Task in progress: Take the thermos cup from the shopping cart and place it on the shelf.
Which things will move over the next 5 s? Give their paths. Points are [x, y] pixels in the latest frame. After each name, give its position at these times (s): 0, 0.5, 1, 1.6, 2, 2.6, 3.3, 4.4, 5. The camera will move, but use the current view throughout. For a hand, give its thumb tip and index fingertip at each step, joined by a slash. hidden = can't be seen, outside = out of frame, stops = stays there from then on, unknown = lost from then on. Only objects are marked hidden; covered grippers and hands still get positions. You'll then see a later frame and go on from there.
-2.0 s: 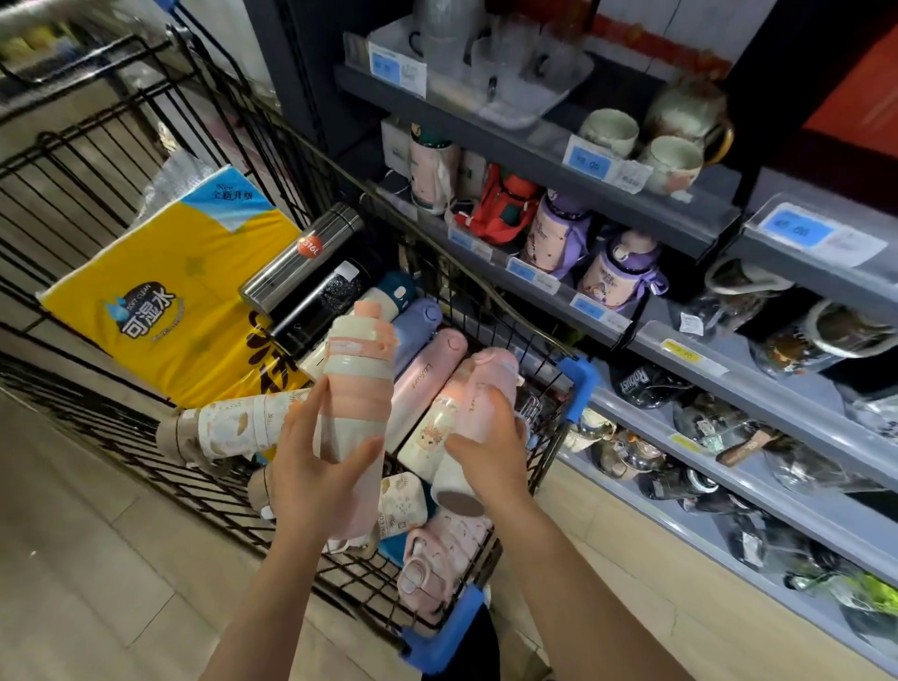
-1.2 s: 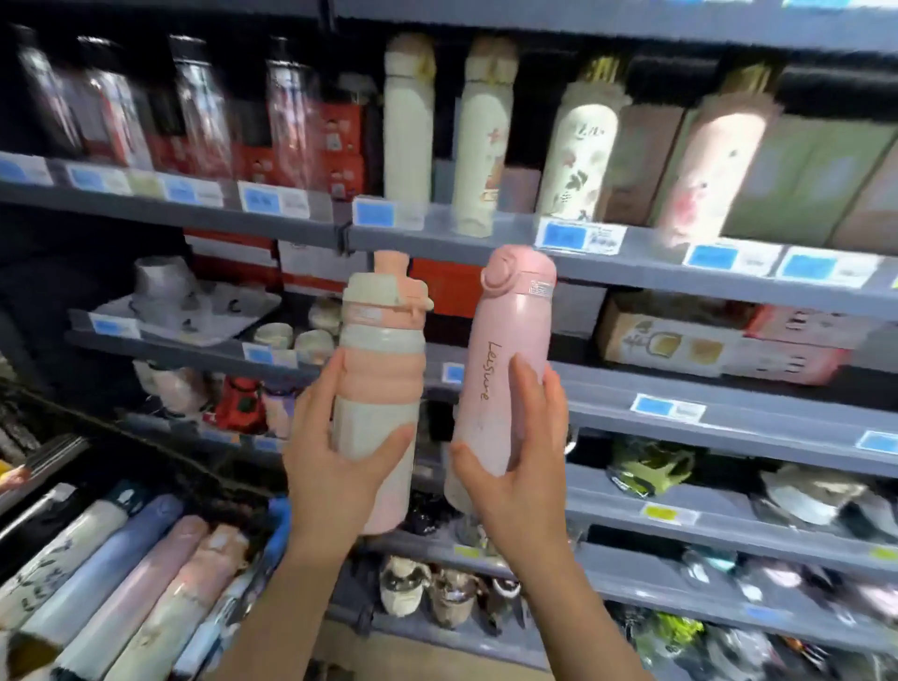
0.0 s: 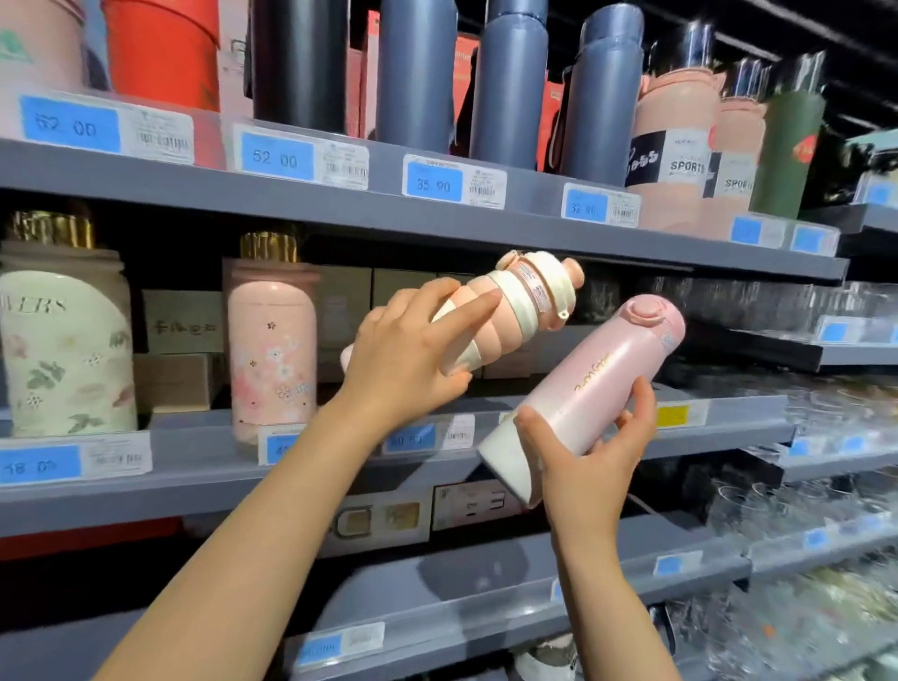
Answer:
peach and mint ribbed thermos: [470, 326] [492, 330] [492, 336] [454, 332] [447, 334] [439, 333] [419, 333] [403, 357] hidden
pink gradient Leisure thermos: [586, 396] [619, 361] [597, 337] [538, 331] [527, 333] [534, 331] [534, 331] [534, 331] hidden
left hand: [460, 373]/[482, 291] [478, 371]/[504, 303] [491, 369]/[492, 300] [459, 354]/[448, 293] [453, 360]/[435, 291] [445, 356]/[408, 290] [433, 396]/[392, 314] [321, 579]/[326, 542] unknown
right hand: [521, 413]/[634, 370] [566, 371]/[663, 346] [541, 336]/[628, 322] [494, 375]/[558, 309] [497, 391]/[551, 314] [447, 352]/[475, 304] [388, 344]/[430, 299] [372, 548]/[404, 459] unknown

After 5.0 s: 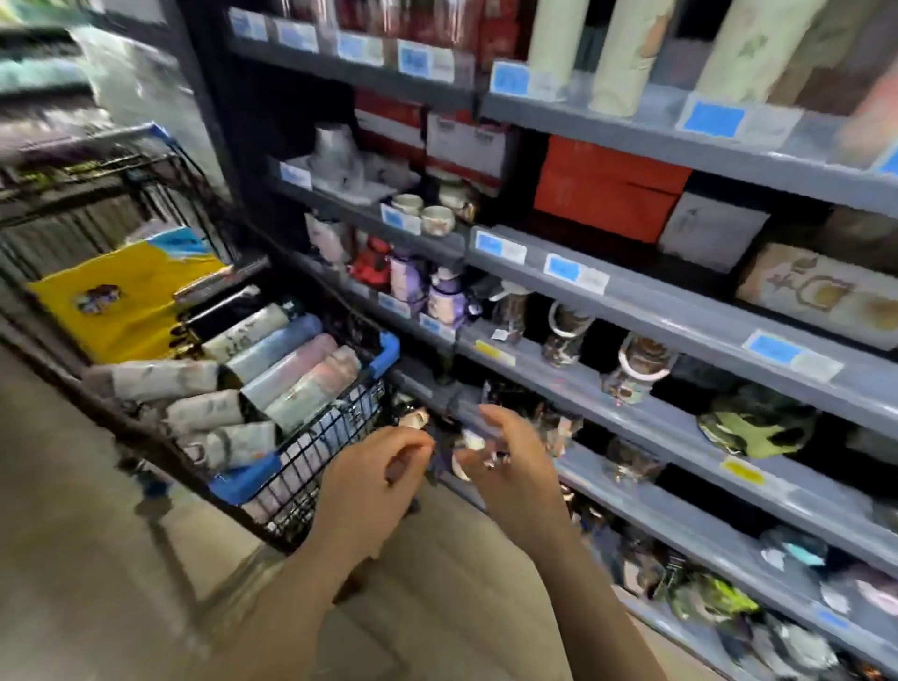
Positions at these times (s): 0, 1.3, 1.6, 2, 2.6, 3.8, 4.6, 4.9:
tall leaf-print thermos with brown lid: [152, 381] [152, 381] [152, 381] [154, 378] [162, 352] [265, 375] [277, 330] [272, 296]
short leaf-print thermos with brown lid: [196, 413] [196, 413] [196, 413] [196, 413] [196, 413] [188, 415] [197, 327] [193, 273]
left hand: [428, 445]/[434, 447] [92, 320]/[110, 328] [109, 311]/[116, 312] [64, 321]/[78, 317] [74, 297]/[89, 288] [207, 386]/[223, 410] [160, 329]/[205, 307] [163, 288]/[194, 262]
right hand: [462, 453]/[473, 408] [165, 379]/[190, 354] [172, 372]/[201, 347] [139, 384]/[135, 349] [149, 372]/[155, 321] [235, 394]/[271, 353] [240, 341]/[282, 309] [232, 293]/[275, 268]

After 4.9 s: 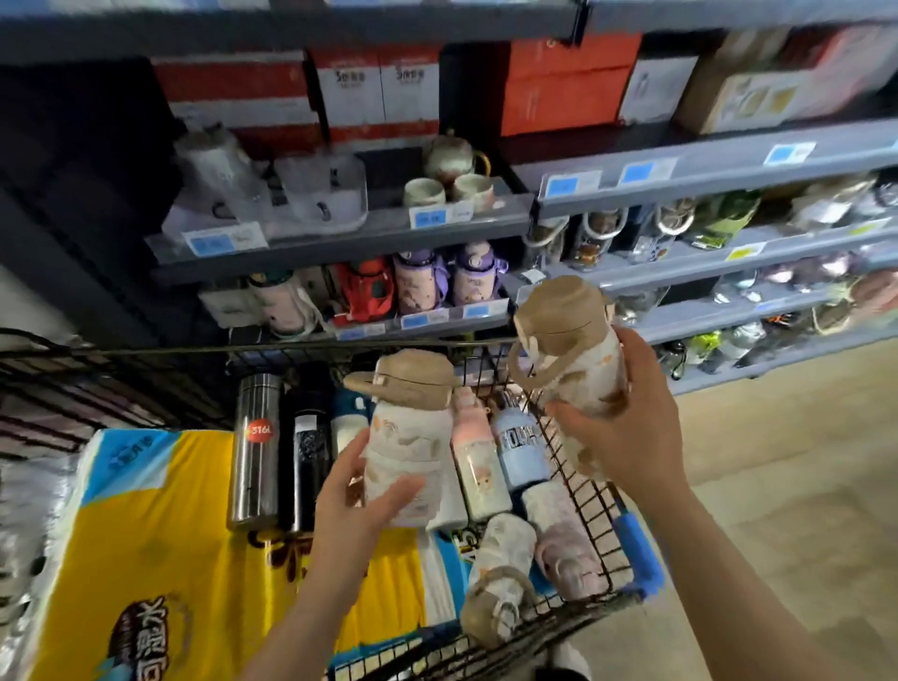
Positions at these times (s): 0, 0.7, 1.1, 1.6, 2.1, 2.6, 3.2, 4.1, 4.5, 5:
tall leaf-print thermos with brown lid: [578, 368] outside outside outside outside outside outside stops
short leaf-print thermos with brown lid: [407, 438] outside outside outside outside outside outside outside outside outside
left hand: [429, 485]/[383, 426] outside/[889, 245] outside outside outside outside outside outside outside outside
right hand: [549, 402]/[602, 329] outside outside outside outside outside outside outside outside outside

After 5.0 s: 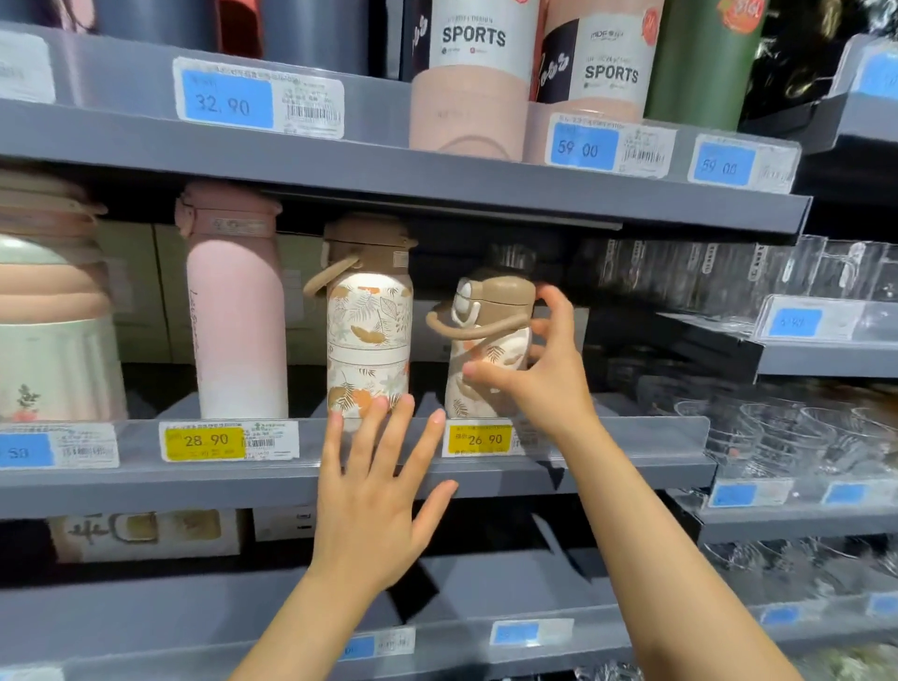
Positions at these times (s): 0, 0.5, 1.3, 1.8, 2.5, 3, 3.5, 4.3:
short leaf-print thermos with brown lid: [488, 351] [486, 356] [356, 409] stops
left hand: [447, 470]/[431, 406] [447, 469]/[431, 404] outside unknown
right hand: [462, 370]/[528, 282] [454, 380]/[525, 295] outside unknown

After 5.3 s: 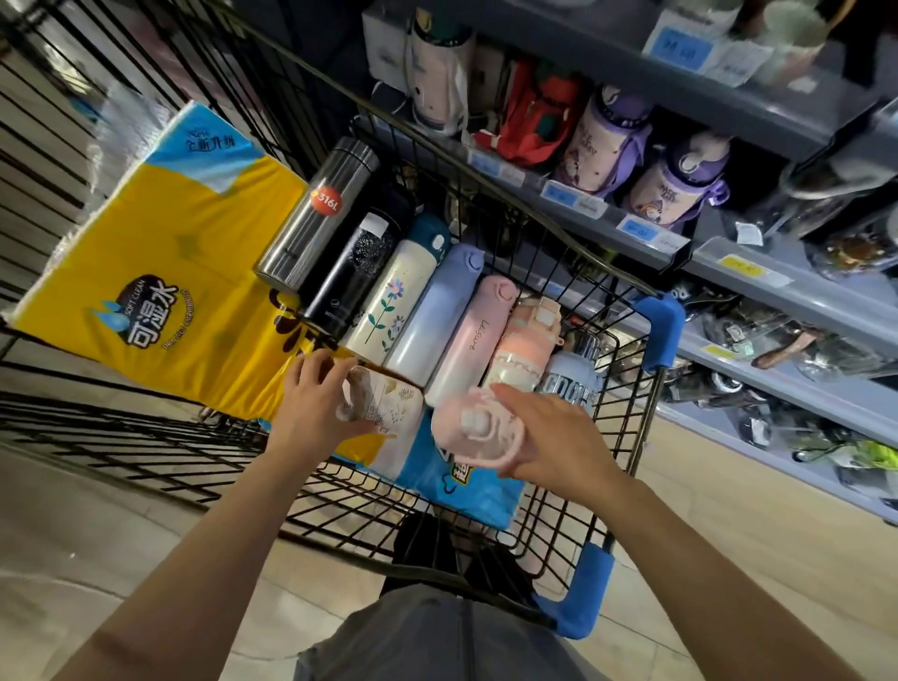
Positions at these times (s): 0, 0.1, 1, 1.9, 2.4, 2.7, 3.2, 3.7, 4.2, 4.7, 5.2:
short leaf-print thermos with brown lid: [368, 400] [371, 394] [348, 388] [647, 348] outside hidden hidden hidden hidden hidden hidden
short pink thermos with carry handle: [481, 427] [484, 385] [478, 376] [790, 395] outside hidden hidden hidden hidden hidden hidden
left hand: [375, 428]/[349, 361] [376, 419]/[339, 344] [410, 373]/[321, 378] [744, 441]/[664, 328] outside unknown
right hand: [488, 472]/[486, 382] [477, 432]/[500, 346] [468, 404]/[469, 316] [779, 437]/outside outside unknown

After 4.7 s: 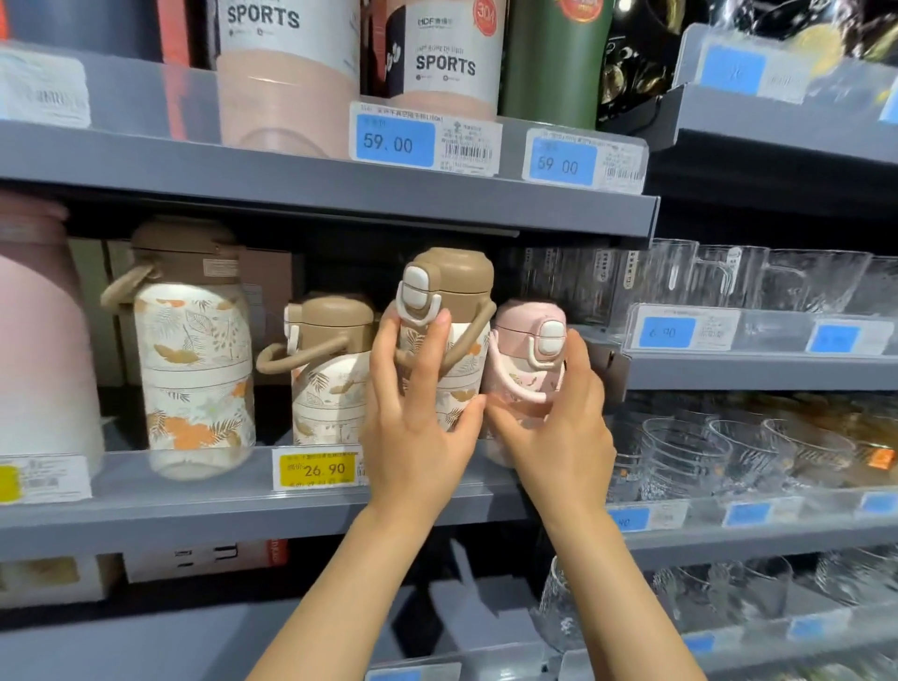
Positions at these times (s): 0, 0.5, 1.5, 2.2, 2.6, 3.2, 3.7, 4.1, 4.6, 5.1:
short leaf-print thermos with brown lid: [443, 344] [448, 332] [425, 383] [421, 390] [422, 404] [422, 404] hidden hidden hidden hidden
short pink thermos with carry handle: [525, 376] [502, 419] [502, 419] [502, 419] [502, 419] [502, 419] hidden hidden hidden hidden
left hand: [483, 397]/[442, 314] [477, 406]/[450, 345] [374, 464]/[358, 418] [359, 465]/[338, 415] [344, 423]/[302, 346] [227, 489]/[195, 421] outside unknown
right hand: [479, 398]/[567, 331] [444, 304]/[472, 243] [393, 320]/[424, 290] [396, 331]/[433, 284] [329, 401]/[285, 287] [275, 400]/[275, 291] outside unknown

